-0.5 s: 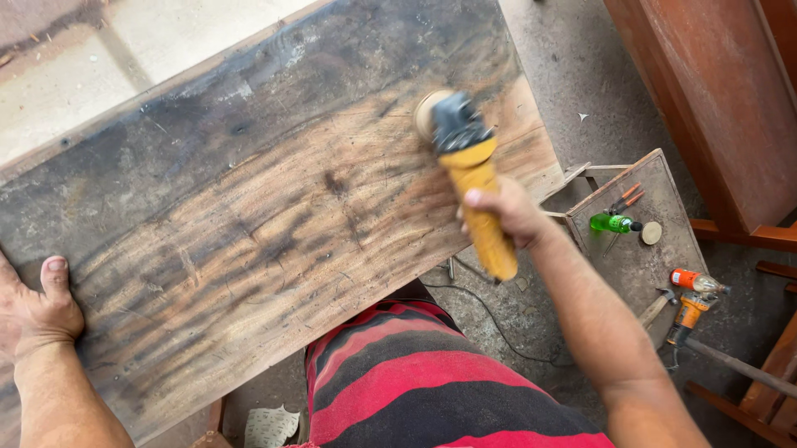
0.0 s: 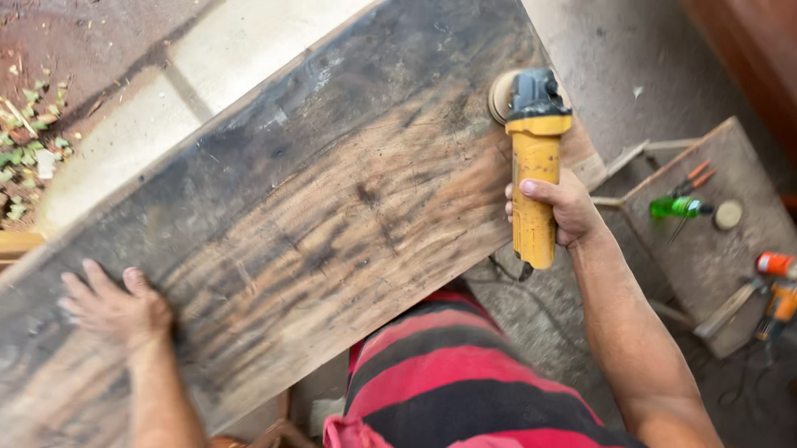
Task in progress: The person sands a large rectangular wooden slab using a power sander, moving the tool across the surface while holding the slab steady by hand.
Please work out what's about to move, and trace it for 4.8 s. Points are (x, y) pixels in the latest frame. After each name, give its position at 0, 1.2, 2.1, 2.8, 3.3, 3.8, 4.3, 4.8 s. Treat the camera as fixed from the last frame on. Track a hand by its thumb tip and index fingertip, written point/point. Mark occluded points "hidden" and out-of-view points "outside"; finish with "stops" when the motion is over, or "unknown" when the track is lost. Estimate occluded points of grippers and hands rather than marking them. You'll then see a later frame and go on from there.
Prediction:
yellow angle grinder sander: (536, 156) (564, 144) (571, 127) (598, 188) (585, 143) (537, 190) (564, 166) (581, 140)
left hand: (143, 264)/(96, 256) (567, 142)/(560, 182) (577, 130)/(559, 176) (602, 194)/(577, 234) (588, 149)/(585, 190) (543, 203)/(547, 227) (568, 174)/(576, 203) (588, 144)/(574, 191)
right hand: (525, 185)/(514, 174) (558, 170)/(548, 149) (572, 154)/(561, 130) (597, 212)/(583, 193) (591, 174)/(573, 146) (546, 224)/(530, 194) (573, 199)/(555, 172) (583, 170)/(565, 150)

